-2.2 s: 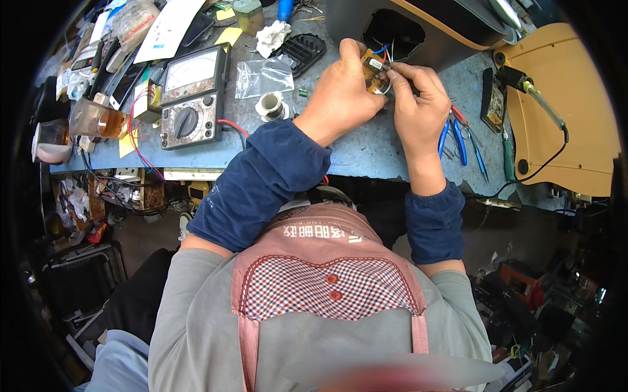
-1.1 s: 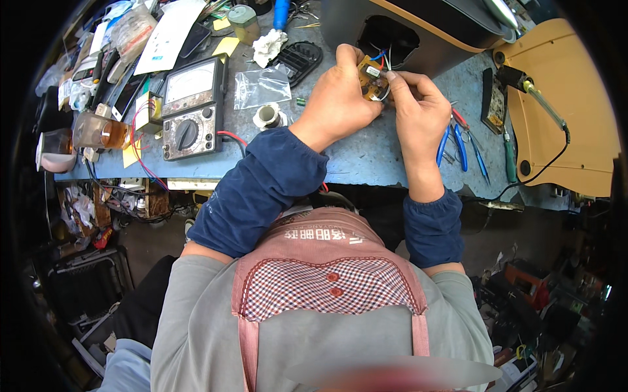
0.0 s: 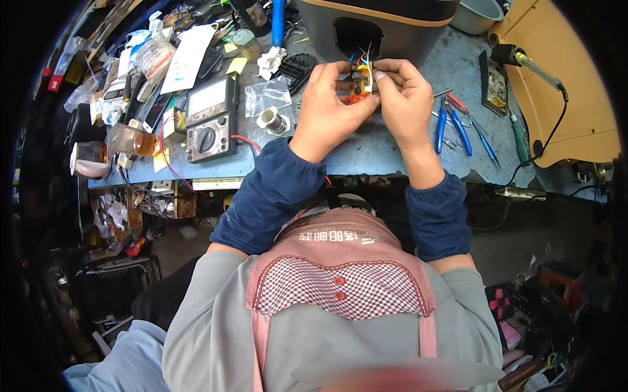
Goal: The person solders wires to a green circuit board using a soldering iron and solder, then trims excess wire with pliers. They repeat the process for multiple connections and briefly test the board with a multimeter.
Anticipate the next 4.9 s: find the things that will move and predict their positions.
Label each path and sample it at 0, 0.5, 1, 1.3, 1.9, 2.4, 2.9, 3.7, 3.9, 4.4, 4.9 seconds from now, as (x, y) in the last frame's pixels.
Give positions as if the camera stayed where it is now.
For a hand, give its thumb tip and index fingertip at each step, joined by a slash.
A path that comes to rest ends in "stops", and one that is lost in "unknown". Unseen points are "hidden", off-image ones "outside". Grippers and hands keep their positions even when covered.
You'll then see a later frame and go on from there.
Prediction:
green circuit board: (363, 80) (352, 91) (352, 91) (354, 92) (355, 93) (356, 91) (358, 86) (362, 91) (355, 93) stops
left hand: (372, 97)/(349, 67) (354, 81)/(360, 73) (361, 80)/(362, 73) (362, 80)/(364, 73) (361, 81)/(364, 76) (363, 81)/(365, 74) (363, 83)/(364, 76) (366, 81)/(367, 71) (363, 80)/(366, 71) (365, 83)/(366, 73) (306, 90)/(298, 69)
right hand: (377, 72)/(372, 65) (374, 76)/(371, 69) (372, 75)/(370, 71) (375, 75)/(374, 73) (370, 82)/(371, 80) (373, 78)/(371, 76) (378, 76)/(375, 71) (392, 75)/(392, 71) (371, 82)/(373, 78) (397, 73)/(395, 72) (394, 68)/(393, 68)

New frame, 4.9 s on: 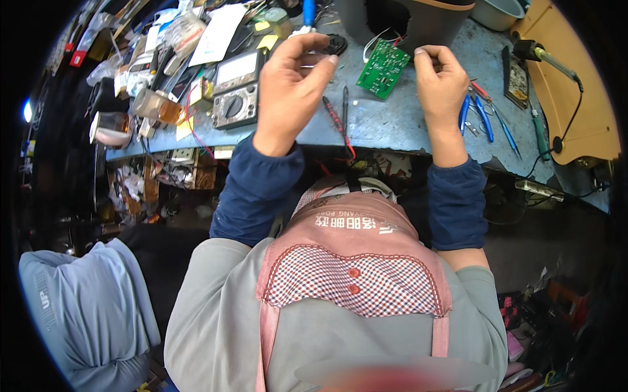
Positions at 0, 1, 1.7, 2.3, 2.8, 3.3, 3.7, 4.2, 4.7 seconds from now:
soldering iron with clear handle: (552, 61) (552, 61) (552, 61) (552, 61) (555, 62) (474, 88) (456, 92) stops
left hand: (335, 61)/(328, 43) (336, 146)/(339, 131) (333, 120)/(334, 113) (379, 58)/(371, 57) (373, 56)/(369, 55) (369, 55)/(363, 54) (368, 53)/(368, 51) (373, 54)/(370, 52) (374, 54)/(368, 54)
right hand: (419, 50)/(418, 51) (342, 149)/(343, 122) (350, 126)/(354, 112) (451, 79)/(452, 80) (568, 68)/(569, 66) (505, 111)/(506, 99) (487, 112)/(488, 101) (477, 111)/(481, 100) (480, 104)/(483, 95)

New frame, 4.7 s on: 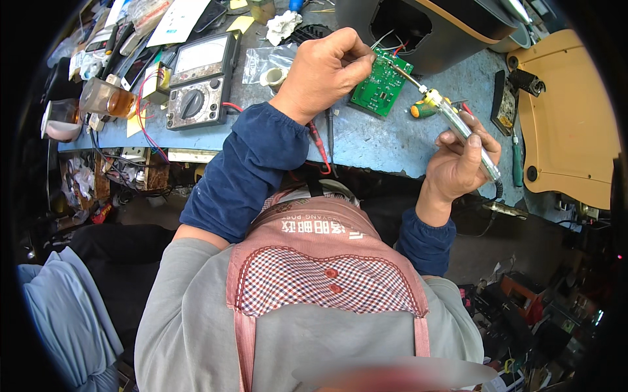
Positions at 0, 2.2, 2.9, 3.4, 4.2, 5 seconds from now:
soldering iron with clear handle: (450, 116) (450, 116) (448, 117) (449, 116) (482, 133) (450, 118)
right hand: (474, 138)/(478, 128) (471, 139)/(478, 130) (469, 140)/(477, 133) (469, 139)/(476, 131) (501, 156)/(504, 150) (471, 137)/(475, 130)

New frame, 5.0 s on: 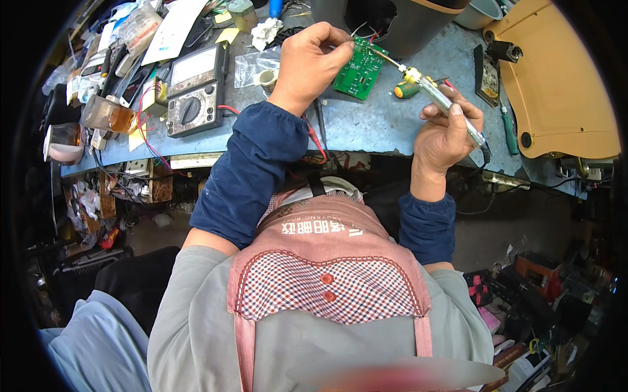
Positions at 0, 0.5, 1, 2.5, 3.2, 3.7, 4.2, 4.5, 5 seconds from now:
soldering iron with clear handle: (433, 93) (432, 93) (431, 92) (533, 69) stops
blue-handled cutting pliers: (442, 108) (442, 108) (442, 108) (442, 108) (464, 103) (392, 80) stops
left hand: (349, 47)/(349, 45) (349, 48)/(348, 47) (350, 46)/(347, 46) (308, 121)/(303, 115) (361, 58)/(349, 39) (363, 57)/(356, 37) (357, 53)/(344, 27) (368, 46)/(367, 39) (367, 41)/(363, 37)
right hand: (456, 107)/(459, 100) (454, 107)/(457, 100) (453, 106)/(456, 100) (509, 65)/(510, 65) (446, 104)/(461, 88) (395, 96)/(398, 62) (395, 95)/(397, 62) (396, 89)/(394, 59) (401, 86)/(394, 57)

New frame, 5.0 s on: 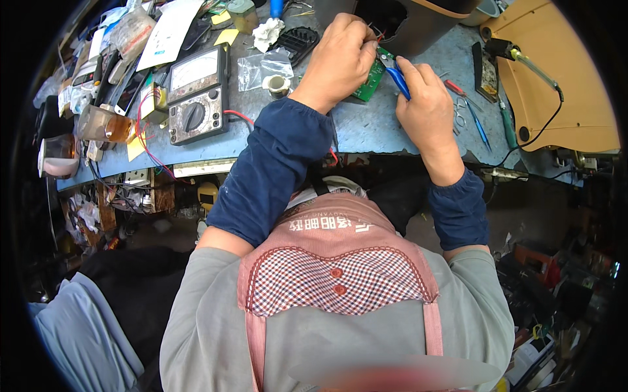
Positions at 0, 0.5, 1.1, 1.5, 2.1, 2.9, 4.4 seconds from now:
blue-handled cutting pliers: (397, 75) (399, 76) (395, 75) (393, 76) (441, 75) (448, 89) (448, 89)
left hand: (373, 42)/(369, 38) (367, 56)/(363, 52) (368, 59)/(367, 55) (372, 55)/(371, 50) (390, 178)/(392, 171) (350, 148)/(347, 137) (362, 62)/(352, 43)
right hand: (405, 86)/(400, 58) (411, 85)/(402, 55) (409, 82)/(400, 56) (406, 83)/(398, 58) (434, 74)/(447, 65) (420, 73)/(420, 61) (383, 80)/(387, 59)

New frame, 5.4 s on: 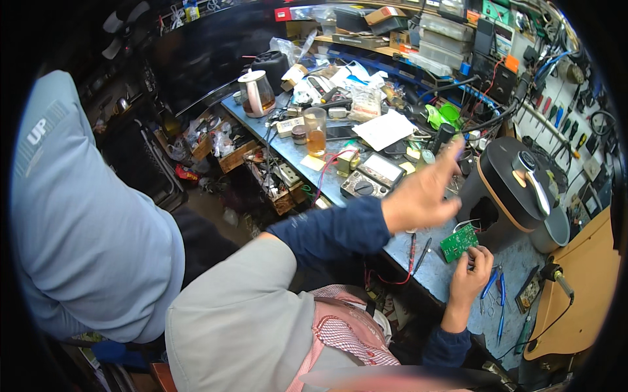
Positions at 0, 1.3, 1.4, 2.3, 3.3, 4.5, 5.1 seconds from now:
soldering iron with clear handle: (563, 283) (563, 283) (563, 283) (563, 283) (563, 283) (563, 283) (537, 305)
left hand: (453, 201)/(456, 137) (396, 244)/(401, 238) (399, 248)/(407, 242) (402, 251)/(416, 242) (447, 192)/(456, 187) (469, 215)/(469, 210) (469, 226)/(468, 223)
right hand: (468, 256)/(472, 250) (467, 283)/(469, 279) (467, 282)/(469, 279) (467, 284)/(470, 280) (464, 281)/(466, 278) (530, 282)/(540, 290) (537, 310)/(545, 311)

